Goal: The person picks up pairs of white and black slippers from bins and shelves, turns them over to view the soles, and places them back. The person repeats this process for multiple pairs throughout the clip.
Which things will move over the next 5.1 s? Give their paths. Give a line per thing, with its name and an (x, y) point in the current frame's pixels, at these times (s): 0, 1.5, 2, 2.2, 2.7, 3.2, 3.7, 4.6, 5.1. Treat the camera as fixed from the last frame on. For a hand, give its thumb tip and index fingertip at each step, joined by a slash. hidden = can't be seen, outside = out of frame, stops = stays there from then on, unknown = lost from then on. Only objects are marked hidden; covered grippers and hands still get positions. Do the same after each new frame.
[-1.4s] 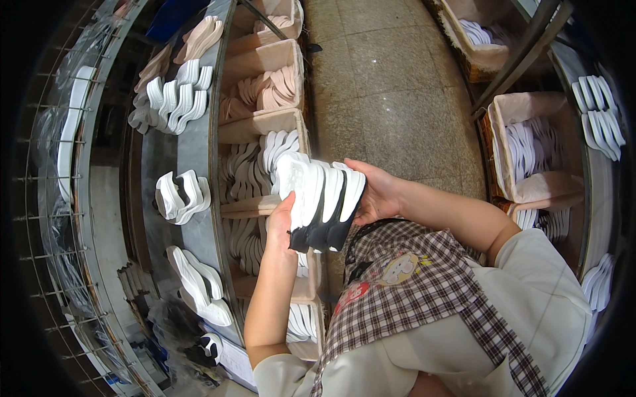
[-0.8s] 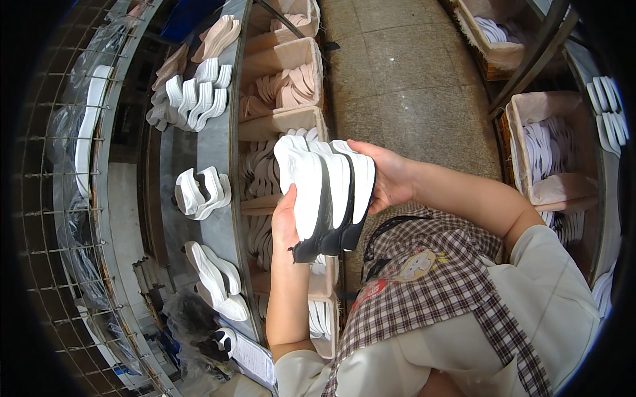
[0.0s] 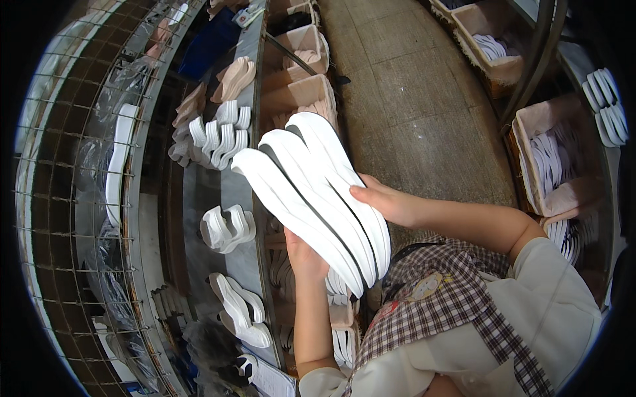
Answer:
white and black shoe sole: (295, 220) (303, 234) (315, 225) (311, 239) (304, 241) (321, 230) (315, 214) (316, 227) (323, 219)
two stacked white and black shoe soles: (333, 194) (328, 180) (336, 168) (337, 175) (339, 207) (336, 189) (347, 245) (353, 261) (362, 250)
left hand: (309, 220)/(300, 201) (318, 229)/(310, 214) (325, 228)/(314, 213) (312, 220)/(309, 206) (305, 225)/(320, 208) (334, 239)/(305, 221) (349, 247)/(326, 232) (357, 245)/(341, 228) (353, 241)/(328, 232)
right hand: (347, 185)/(336, 180) (369, 210)/(346, 172) (375, 203)/(350, 159) (369, 202)/(345, 157) (384, 203)/(361, 199) (356, 179)/(338, 181) (353, 177)/(324, 189) (352, 185)/(325, 189) (352, 180)/(325, 195)

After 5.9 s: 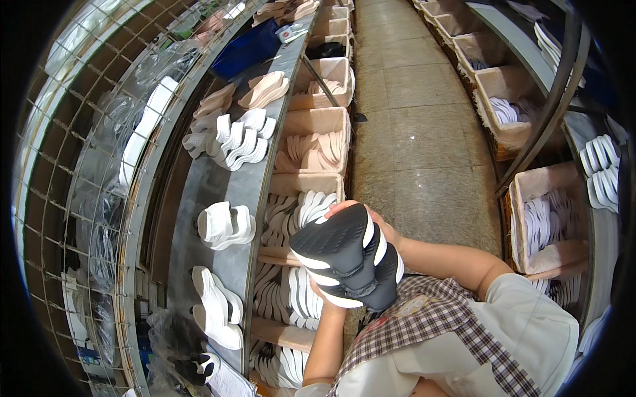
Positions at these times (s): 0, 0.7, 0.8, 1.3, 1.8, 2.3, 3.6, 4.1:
white and black shoe sole: (332, 238) (328, 234) (328, 234) (317, 234) (320, 232) (324, 231) (316, 234) (308, 241)
two stacked white and black shoe soles: (368, 277) (364, 272) (363, 271) (346, 269) (349, 265) (354, 264) (342, 268) (336, 273)
left hand: (358, 262)/(345, 243) (367, 257)/(357, 236) (365, 256)/(354, 236) (343, 266)/(333, 252) (351, 269)/(317, 257) (353, 261)/(320, 247) (343, 269)/(334, 251) (336, 264)/(327, 250)

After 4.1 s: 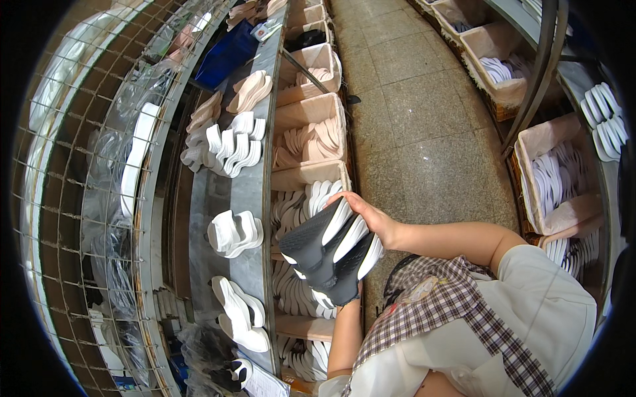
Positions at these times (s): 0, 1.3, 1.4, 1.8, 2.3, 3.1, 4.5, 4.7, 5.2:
white and black shoe sole: (312, 236) (301, 257) (302, 254) (306, 244) (295, 254) (300, 278) (308, 262) (306, 259) (321, 253)
two stacked white and black shoe soles: (345, 264) (363, 188) (363, 194) (355, 219) (377, 203) hidden (371, 238) (369, 227) (371, 252)
left hand: (346, 254)/(334, 242) (304, 251)/(312, 226) (305, 250)/(314, 226) (312, 244)/(332, 228) (304, 255)/(290, 246) (290, 272)/(273, 282) (314, 267)/(295, 268) (316, 267)/(290, 272) (346, 268)/(316, 259)
right hand: (349, 195)/(331, 204) (391, 181)/(359, 180) (389, 190)/(360, 188) (382, 215)/(351, 207) (394, 193)/(380, 200) unknown

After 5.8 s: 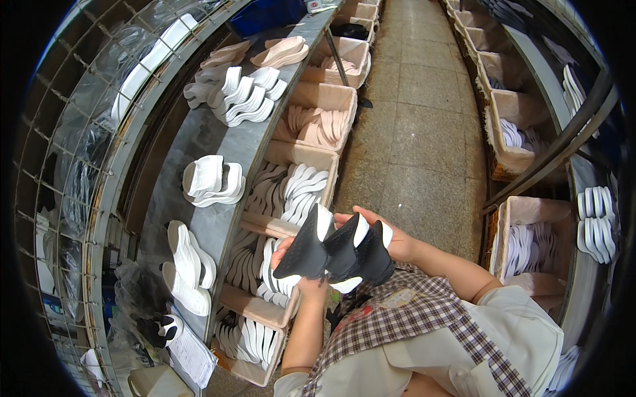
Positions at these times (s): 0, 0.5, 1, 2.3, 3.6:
left hand: (312, 255)/(289, 250) (304, 252)/(280, 250) (294, 253)/(275, 253) (322, 249)/(283, 246) (325, 247)/(286, 244)
right hand: (375, 257)/(348, 209) (370, 259)/(345, 210) (366, 260)/(342, 210) (367, 257)/(350, 203) (363, 247)/(344, 207)

